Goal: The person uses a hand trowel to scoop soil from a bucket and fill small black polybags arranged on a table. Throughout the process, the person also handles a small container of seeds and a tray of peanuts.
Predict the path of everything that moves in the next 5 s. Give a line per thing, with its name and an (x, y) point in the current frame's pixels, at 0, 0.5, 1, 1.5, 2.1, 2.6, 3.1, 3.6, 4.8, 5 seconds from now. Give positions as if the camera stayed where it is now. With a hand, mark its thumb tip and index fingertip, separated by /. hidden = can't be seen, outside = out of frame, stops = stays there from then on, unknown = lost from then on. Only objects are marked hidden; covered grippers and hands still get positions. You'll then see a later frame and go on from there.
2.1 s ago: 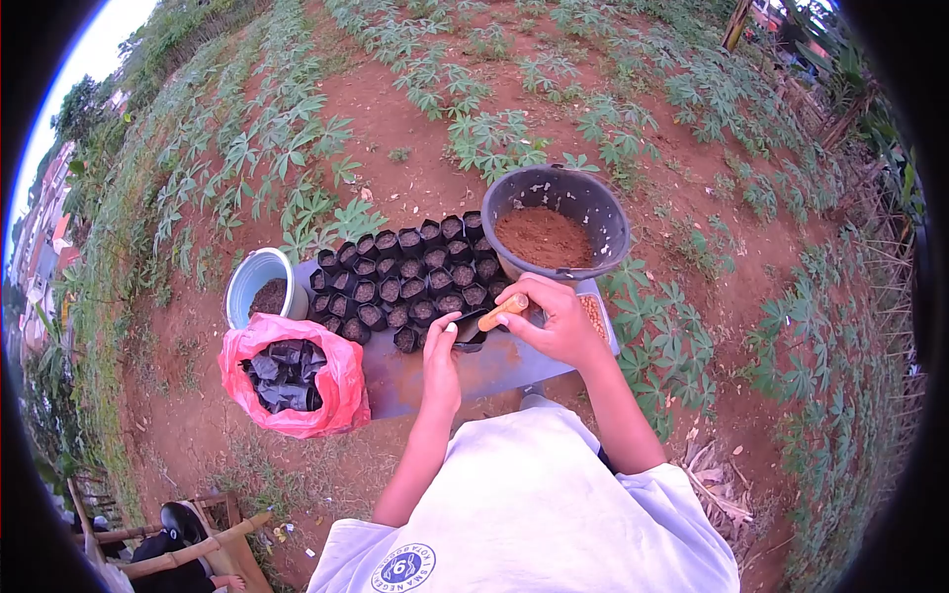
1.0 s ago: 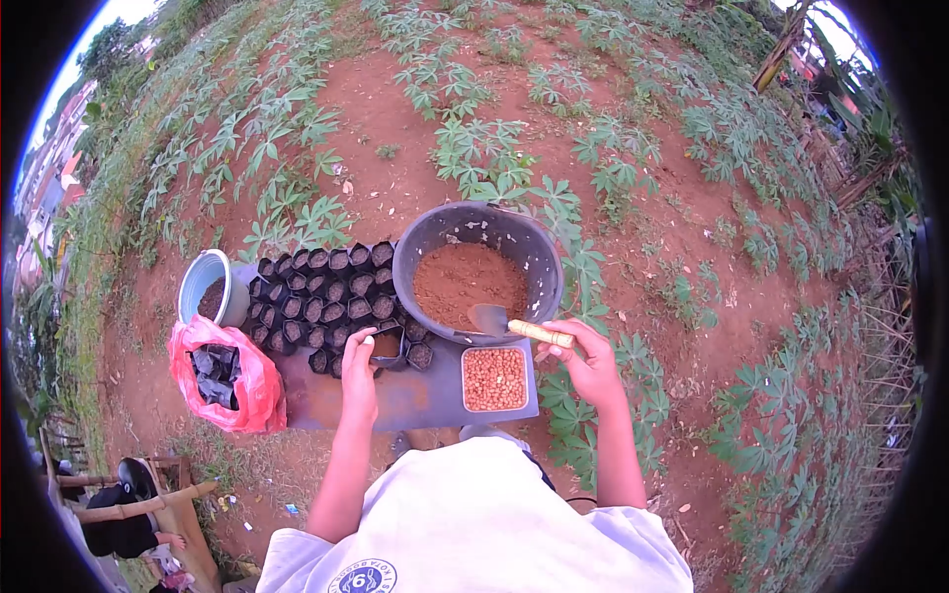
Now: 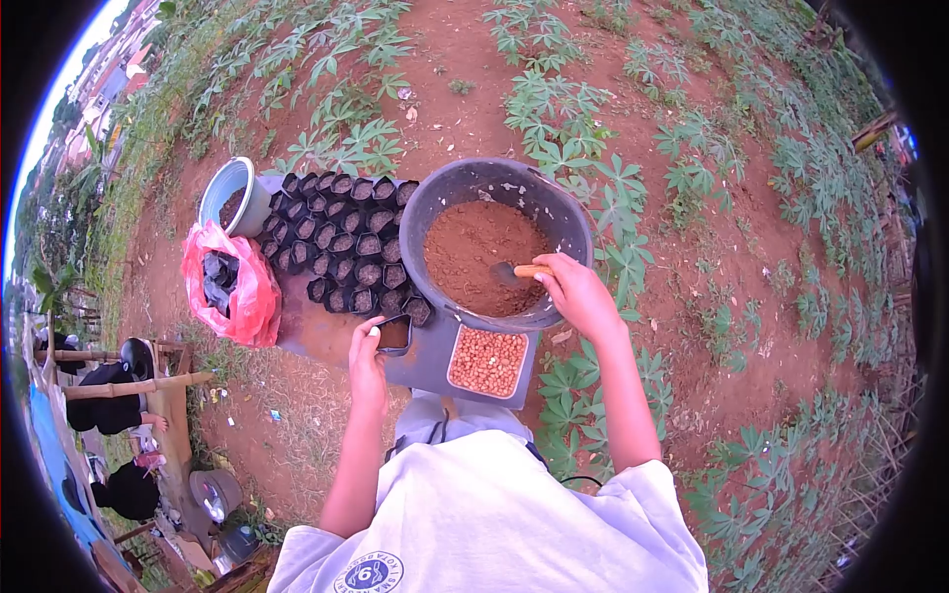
small hand trowel with wooden handle: (519, 271) (504, 259) (512, 264) (515, 259) (510, 259) (501, 264) (508, 261) (508, 260) (535, 258) (533, 284)
small black polybag: (393, 335) (391, 338) (391, 330) (380, 325) (371, 308) (370, 272) (337, 256) (337, 253) (416, 293) (442, 301)
left hand: (373, 330)/(382, 318) (370, 333)/(379, 320) (368, 324)/(379, 311) (358, 323)/(367, 308) (348, 301)/(359, 287) (352, 264)/(365, 253) (320, 250)/(333, 238) (321, 247)/(334, 236) (393, 285)/(406, 272) (421, 292)/(433, 281)
right hand: (543, 274)/(541, 262) (528, 258)/(527, 244) (547, 267)/(540, 261) (553, 260)/(544, 253) (551, 258)/(541, 249) (539, 268)/(528, 258) (546, 266)/(536, 256) (547, 268)/(536, 254) (593, 259)/(578, 245) (597, 284)/(582, 272)

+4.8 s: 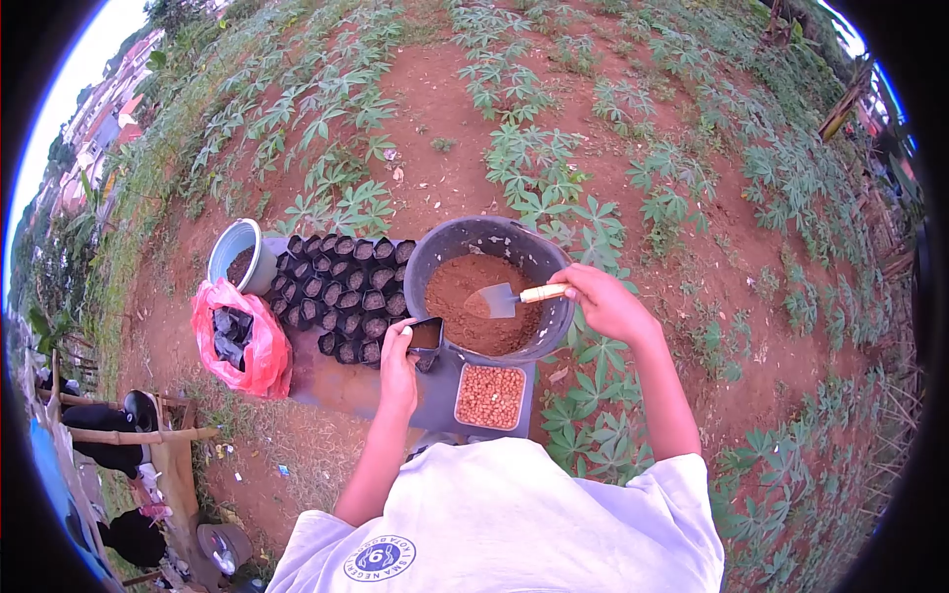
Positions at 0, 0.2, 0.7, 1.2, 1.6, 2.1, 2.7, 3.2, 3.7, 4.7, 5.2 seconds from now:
small hand trowel with wooden handle: (522, 296) (522, 316) (521, 345) (496, 364) (494, 367) (509, 367) (501, 358) (431, 349) (327, 328) (505, 314) (505, 302)
small black polybag: (426, 335) (448, 340) (468, 351) (470, 358) (469, 362) (475, 358) (467, 357) (422, 344) (315, 346) (384, 350) (393, 364)
left hand: (405, 329)/(415, 318) (429, 334)/(439, 324) (454, 348)/(461, 335) (452, 353)/(454, 339) (455, 356)/(462, 344) (464, 352)/(469, 341) (452, 351)/(459, 342) (409, 333)/(418, 325) (299, 336)/(310, 331) (368, 341)/(377, 335) (377, 358)/(383, 348)
right hand: (570, 292)/(556, 282) (574, 310)/(560, 303) (574, 345)/(559, 335) (541, 363)/(527, 352) (516, 376)/(512, 352) (516, 373)/(523, 354) (508, 363)/(513, 347) (438, 351)/(446, 336) (347, 336)/(353, 324) (523, 321)/(521, 306) (523, 302)/(523, 294)

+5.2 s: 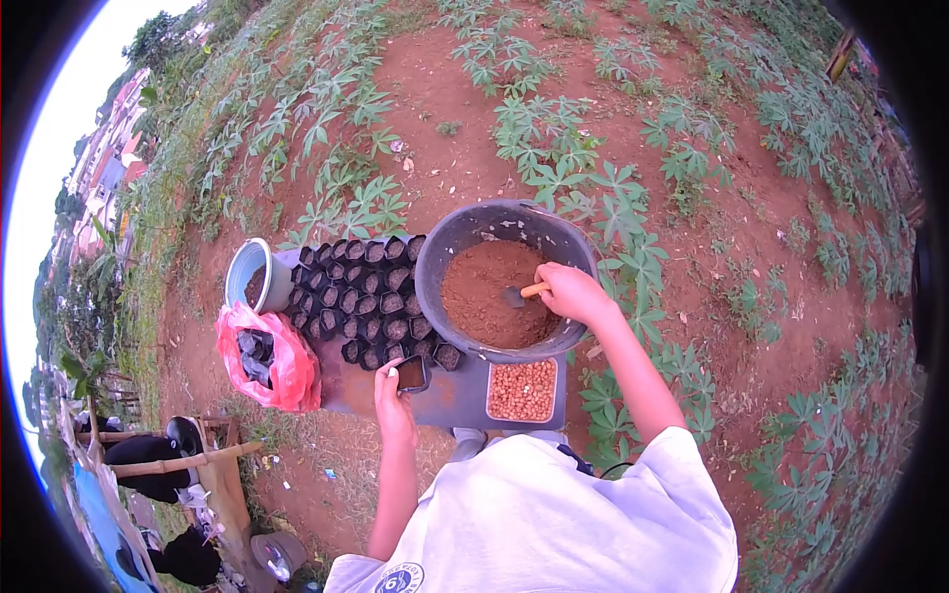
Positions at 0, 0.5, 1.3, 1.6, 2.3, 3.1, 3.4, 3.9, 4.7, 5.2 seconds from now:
small hand trowel with wooden handle: (523, 292) (526, 287) (521, 293) (521, 287) (518, 291) (518, 286) (514, 278) (486, 313) (445, 347) (522, 293)
small black polybag: (411, 374) (423, 378) (417, 379) (417, 375) (419, 363) (413, 362) (422, 354) (435, 338) (432, 352) (417, 361)
left hand: (393, 370)/(398, 358) (404, 378)/(409, 364) (400, 378)/(406, 364) (399, 374)/(405, 361) (400, 359)/(408, 349) (393, 358)/(401, 348) (402, 349)/(410, 339) (417, 333)/(424, 321) (414, 350)/(419, 337) (399, 361)/(402, 349)
right hand: (542, 291)/(542, 282) (549, 284)/(542, 277) (541, 284)/(533, 277) (538, 280)/(532, 270) (540, 285)/(531, 278) (546, 276)/(534, 273) (546, 269)/(536, 266) (546, 304)/(524, 296) (483, 350)/(471, 336) (545, 296)/(536, 283)

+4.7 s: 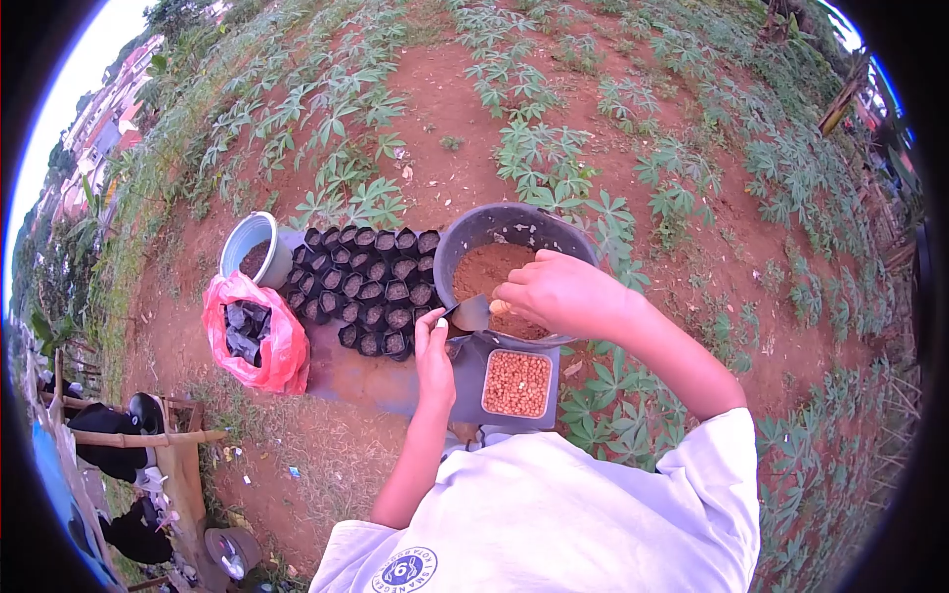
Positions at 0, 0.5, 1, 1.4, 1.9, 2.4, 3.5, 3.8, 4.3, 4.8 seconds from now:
small hand trowel with wooden handle: (489, 308) (540, 282) (545, 283) (534, 290) (517, 305) (522, 307) (529, 300) (518, 286) (477, 268) (461, 277)
small black polybag: (457, 326) (438, 335) (435, 338) (433, 343) (426, 329) (419, 322) (397, 317) (402, 313) (418, 294) (428, 302)
left hand: (440, 322)/(445, 310) (421, 333)/(425, 322) (418, 336)/(421, 325) (417, 343)/(419, 331) (410, 325)/(416, 317) (402, 315)/(411, 309) (381, 310)/(392, 302) (385, 305)/(396, 299) (402, 288)/(411, 279) (411, 293)/(419, 282)
right hand: (524, 312)/(515, 300) (560, 287)/(553, 275) (568, 289)/(559, 276) (556, 294)/(546, 284) (543, 308)/(534, 298) (547, 308)/(541, 302) (553, 302)/(546, 293) (550, 295)/(538, 284) (520, 276)/(501, 263) (500, 284)/(492, 276)

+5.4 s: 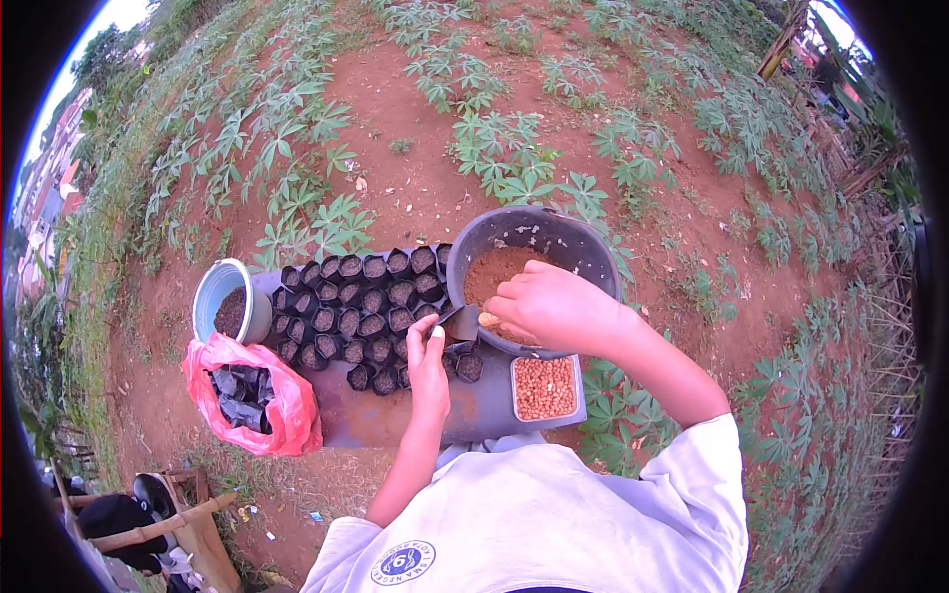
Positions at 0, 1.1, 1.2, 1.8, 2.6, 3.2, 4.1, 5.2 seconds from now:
small hand trowel with wooden handle: (480, 319) (558, 292) (553, 293) (544, 286) (539, 284) (536, 289) (538, 307) (550, 300)
small black polybag: (455, 331) (428, 343) (430, 342) (439, 340) (477, 369) (489, 364) (467, 351) (435, 353)
left hand: (436, 329)/(436, 316) (408, 342)/(414, 331) (410, 341)/(416, 332) (421, 338)/(425, 327) (459, 374)/(457, 360) (471, 368)/(470, 355) (446, 347)/(452, 335) (411, 346)/(422, 336)
right hand: (511, 326)/(507, 315) (588, 309)/(584, 288) (583, 308)/(579, 287) (568, 290)/(558, 277) (560, 276)/(556, 271) (556, 278)/(550, 272) (562, 305)/(556, 297) (588, 310)/(575, 300)

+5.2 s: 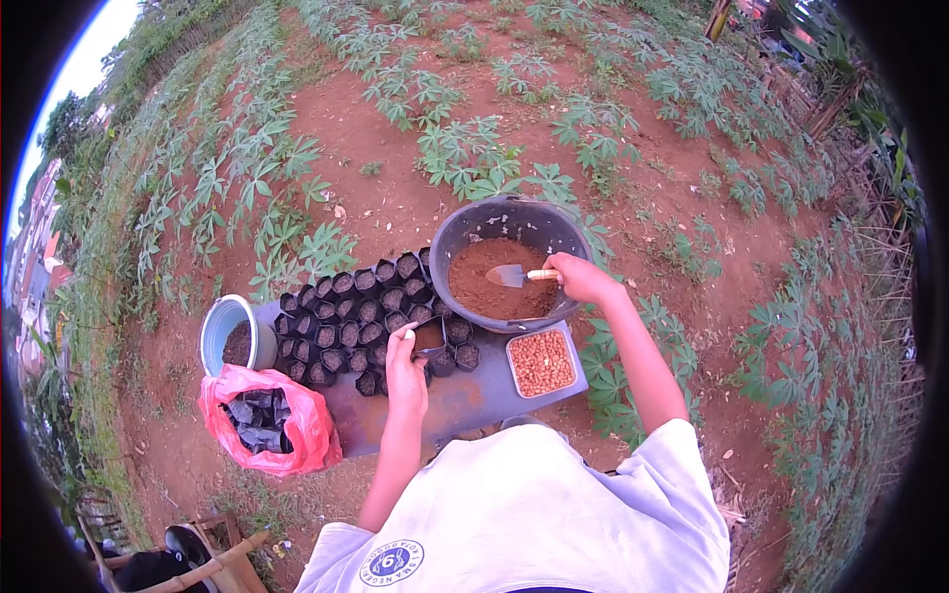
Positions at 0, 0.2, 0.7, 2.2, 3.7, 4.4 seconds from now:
small black polybag: (429, 337) (438, 324) (485, 296) (454, 361) (435, 335) (426, 342)
left hand: (407, 333)/(415, 323) (418, 319)/(425, 310) (467, 291)/(470, 283) (435, 364)/(438, 355) (418, 334)/(424, 325) (407, 342)/(414, 333)
right hand: (563, 278)/(548, 272) (568, 276)/(551, 268) (589, 278)/(565, 263) (557, 265)/(546, 252) (539, 274)/(535, 271) (538, 271)/(536, 269)

